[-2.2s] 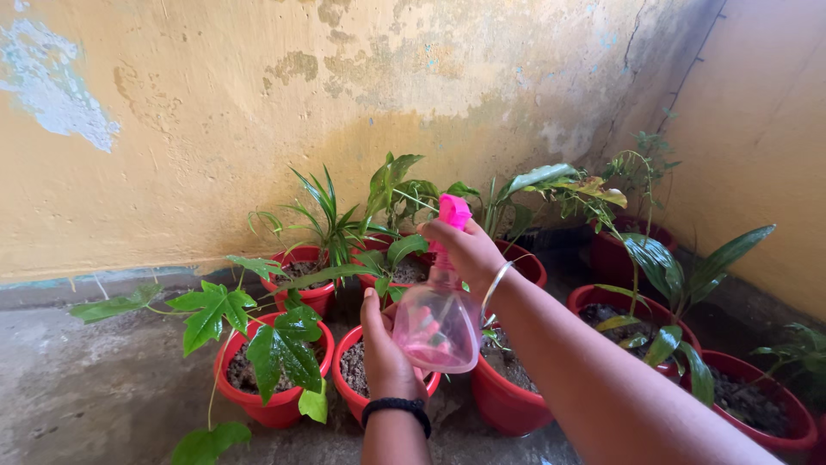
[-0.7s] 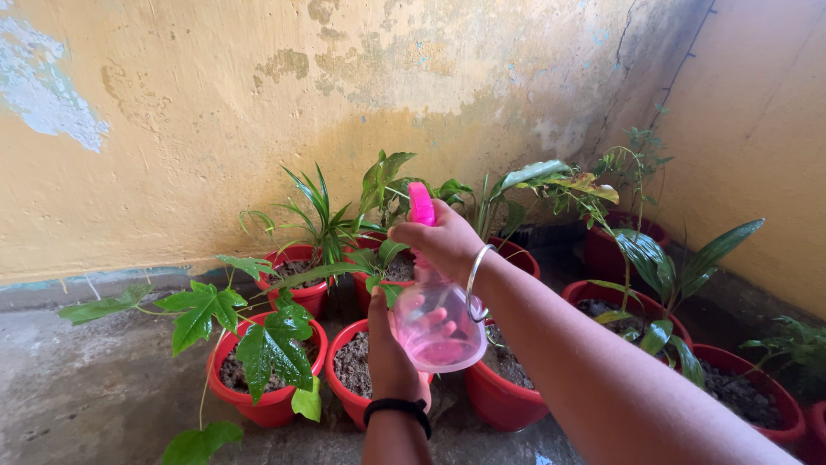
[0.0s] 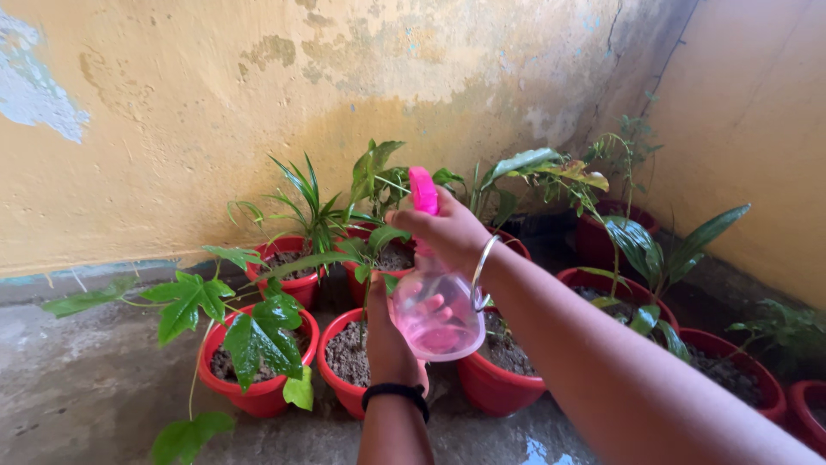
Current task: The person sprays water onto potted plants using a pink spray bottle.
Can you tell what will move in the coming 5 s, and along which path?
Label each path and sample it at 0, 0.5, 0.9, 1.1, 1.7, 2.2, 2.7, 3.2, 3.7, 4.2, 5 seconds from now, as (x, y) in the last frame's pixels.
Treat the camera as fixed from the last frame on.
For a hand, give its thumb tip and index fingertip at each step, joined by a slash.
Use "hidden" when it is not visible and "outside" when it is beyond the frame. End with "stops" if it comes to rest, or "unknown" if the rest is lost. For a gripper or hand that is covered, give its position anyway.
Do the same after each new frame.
pink spray bottle: (434, 287) (463, 286) (479, 289) (483, 290) (493, 296) (452, 287) (426, 282) (440, 288) (473, 296) (504, 308) (532, 317)
left hand: (372, 279)/(418, 283) (402, 275)/(447, 281) (416, 274)/(463, 279) (419, 276)/(467, 281) (437, 278)/(480, 284) (394, 279)/(438, 280) (365, 279)/(409, 278) (375, 279)/(426, 276) (412, 277)/(461, 280) (443, 288)/(489, 297) (480, 281)/(518, 303)
right hand: (396, 219)/(408, 209) (428, 210)/(437, 199) (456, 214)/(465, 212) (459, 215)/(473, 218) (468, 216)/(477, 218) (412, 217)/(423, 198) (373, 220)/(386, 202) (395, 222)/(405, 207) (440, 223)/(447, 210) (477, 236)/(483, 219) (518, 240)/(519, 241)

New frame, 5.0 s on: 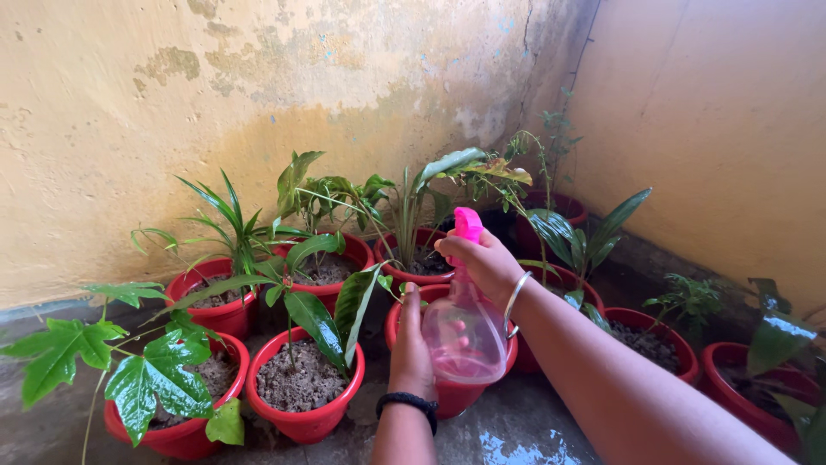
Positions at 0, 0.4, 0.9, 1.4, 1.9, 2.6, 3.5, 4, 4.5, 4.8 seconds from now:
pink spray bottle: (463, 316) (440, 289) (424, 298) (442, 294) (439, 290) (396, 282) (413, 285) (491, 299) (553, 316) (584, 350)
left hand: (408, 287)/(449, 304) (380, 292)/(422, 290) (388, 305)/(422, 307) (389, 306)/(417, 305) (389, 300)/(419, 303) (348, 299)/(389, 281) (357, 293)/(396, 287) (448, 289)/(461, 308) (511, 313)/(511, 325) (534, 338)/(534, 348)
right hand: (443, 242)/(446, 243) (423, 207)/(428, 216) (384, 242)/(403, 237) (417, 231)/(428, 235) (429, 217)/(434, 227) (373, 220)/(396, 219) (404, 220)/(420, 214) (494, 227)/(493, 242) (563, 236)/(558, 247) (614, 271)/(606, 285)

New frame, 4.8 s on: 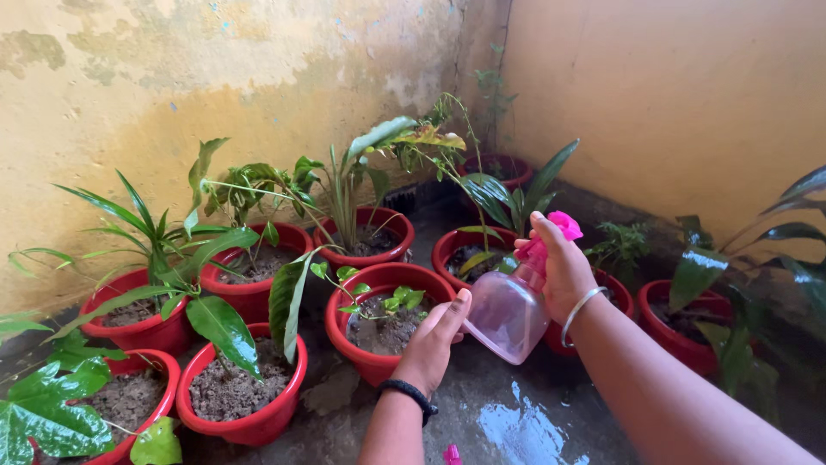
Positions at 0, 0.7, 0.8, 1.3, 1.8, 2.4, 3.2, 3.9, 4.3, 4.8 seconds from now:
pink spray bottle: (514, 300) (507, 310) (507, 309) (507, 306) (504, 303) (498, 304) (503, 314) (500, 331) (493, 361) (486, 375)
left hand: (459, 296)/(469, 304) (454, 289)/(468, 296) (452, 288)/(468, 297) (446, 287)/(468, 298) (445, 302)/(459, 316) (439, 297)/(458, 307) (456, 301)/(468, 311) (459, 292)/(472, 297) (508, 332)/(465, 270) (497, 356)/(477, 291)
right hand: (538, 218)/(534, 234) (532, 222)/(525, 233) (531, 221)/(524, 234) (536, 213)/(528, 227) (523, 215)/(519, 219) (533, 216)/(528, 219) (521, 228)/(515, 234) (490, 242)/(484, 248) (447, 280)/(451, 275) (445, 306)/(445, 288)

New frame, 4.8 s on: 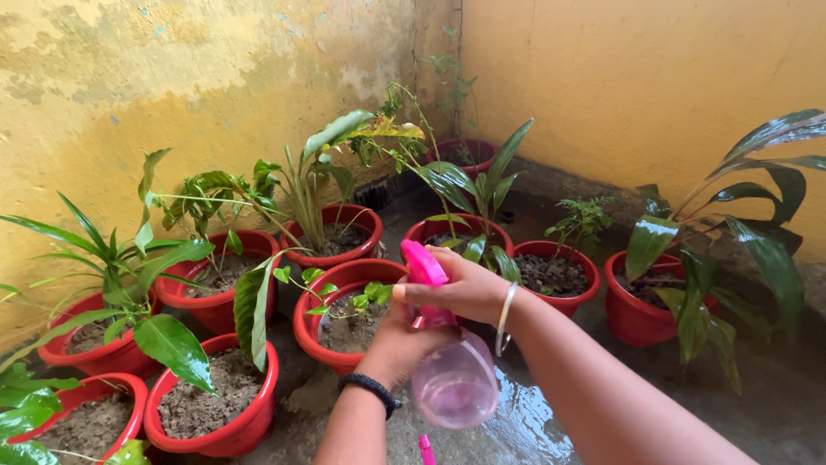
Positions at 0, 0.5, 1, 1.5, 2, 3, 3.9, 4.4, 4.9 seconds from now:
pink spray bottle: (448, 355) (451, 316) (456, 286) (480, 244) (512, 251) (464, 238) (518, 281) (536, 284) (557, 300)
left hand: (459, 336)/(438, 274) (440, 272)/(424, 264) (431, 214)/(421, 218) (486, 174)/(461, 181) (543, 177)/(505, 185) (474, 151)/(454, 170) (524, 197)/(507, 218) (551, 206)/(531, 216) (591, 226)/(566, 227)
right hand: (398, 293)/(402, 275) (484, 254)/(472, 255) (461, 283)/(458, 251) (504, 228)/(487, 220) (534, 223)/(518, 227) (491, 226)/(481, 209) (541, 260)/(526, 260) (564, 268)/(539, 268) (580, 284)/(544, 266)

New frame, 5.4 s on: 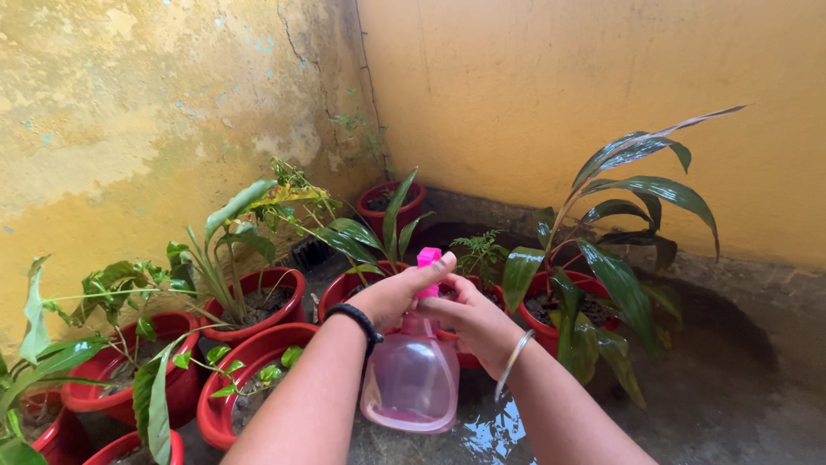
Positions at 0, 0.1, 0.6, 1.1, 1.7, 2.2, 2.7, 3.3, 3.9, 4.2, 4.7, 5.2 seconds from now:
pink spray bottle: (413, 360) (414, 356) (415, 351) (428, 338) (424, 329) (421, 328) (424, 328) (430, 329) (415, 344) (423, 345) (466, 333) (524, 334)
left hand: (447, 260)/(459, 290) (438, 249)/(454, 289) (437, 260)/(448, 265) (443, 280)/(433, 277) (428, 368)/(410, 298) (425, 371)/(407, 293) (428, 375)/(408, 292) (432, 377)/(414, 294) (418, 395)/(396, 312) (428, 395)/(404, 313) (467, 387)/(442, 304) (529, 397)/(481, 299)
right hand: (418, 304)/(416, 280) (410, 297)/(415, 279) (410, 286)/(408, 269) (442, 254)/(446, 267) (437, 248)/(442, 261) (439, 241)/(439, 270) (440, 249)/(442, 259) (450, 245)/(452, 264) (422, 259)/(425, 276) (432, 261)/(435, 271) (463, 251)/(475, 257) (533, 244)/(538, 256)

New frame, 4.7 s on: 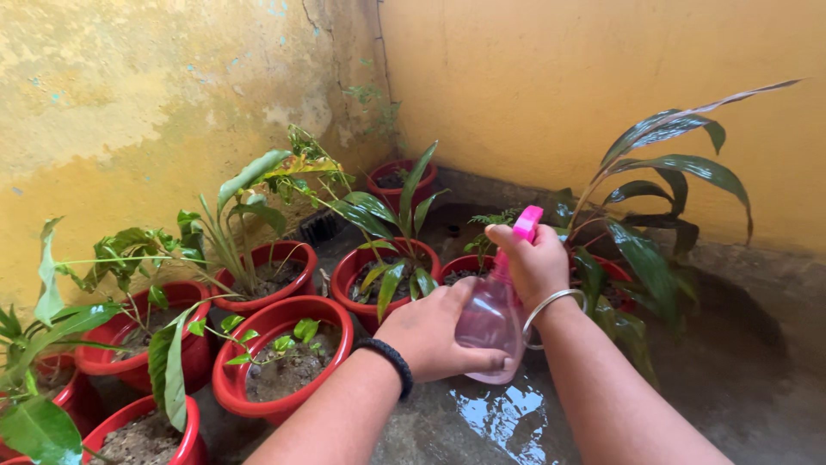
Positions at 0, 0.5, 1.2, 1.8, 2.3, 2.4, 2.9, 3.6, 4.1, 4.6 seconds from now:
pink spray bottle: (496, 311) (556, 314) (574, 307) (603, 312) (625, 319) (627, 319) (633, 320) (595, 322) (561, 304) (615, 282)
left hand: (500, 365)/(471, 281) (565, 377)/(511, 278) (590, 366)/(538, 263) (615, 374)/(558, 267) (635, 384)/(576, 272) (641, 384)/(579, 272) (647, 384)/(581, 276) (601, 385)/(547, 283) (579, 356)/(521, 268) (624, 335)/(553, 238)
right hand: (494, 227)/(506, 235) (569, 221)/(572, 235) (601, 212)/(596, 232) (629, 220)/(626, 235) (663, 219)/(651, 242) (669, 225)/(659, 251) (670, 227)/(668, 247) (619, 234)/(611, 242) (580, 204)/(574, 205) (674, 187)/(657, 191)

